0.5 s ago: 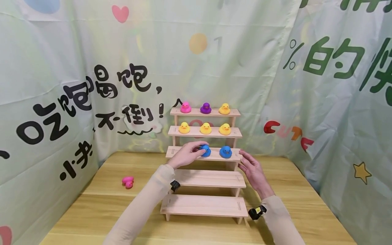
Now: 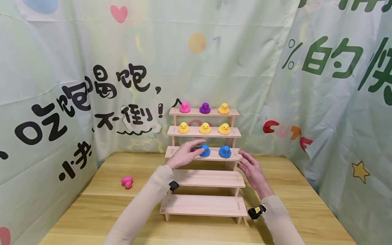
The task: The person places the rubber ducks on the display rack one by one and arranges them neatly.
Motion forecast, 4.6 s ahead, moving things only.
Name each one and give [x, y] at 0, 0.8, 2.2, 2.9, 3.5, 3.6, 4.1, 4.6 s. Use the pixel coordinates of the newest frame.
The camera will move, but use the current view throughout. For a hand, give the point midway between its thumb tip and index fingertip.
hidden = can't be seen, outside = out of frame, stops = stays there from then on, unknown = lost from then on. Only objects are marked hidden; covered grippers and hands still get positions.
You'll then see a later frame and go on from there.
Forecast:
left hand: [209, 146] [188, 147] [156, 165] [143, 176] [134, 182] stops

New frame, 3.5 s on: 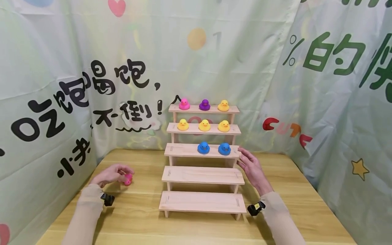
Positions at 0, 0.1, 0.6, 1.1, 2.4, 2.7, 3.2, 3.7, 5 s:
pink rubber duck: [127, 179] [127, 179] [126, 177] [126, 177] [137, 157] [140, 154] [146, 147] [155, 145] [178, 149]
left hand: [133, 179] [132, 180] [130, 178] [131, 181] [141, 157] [145, 152] [151, 148] [161, 146] [184, 147]

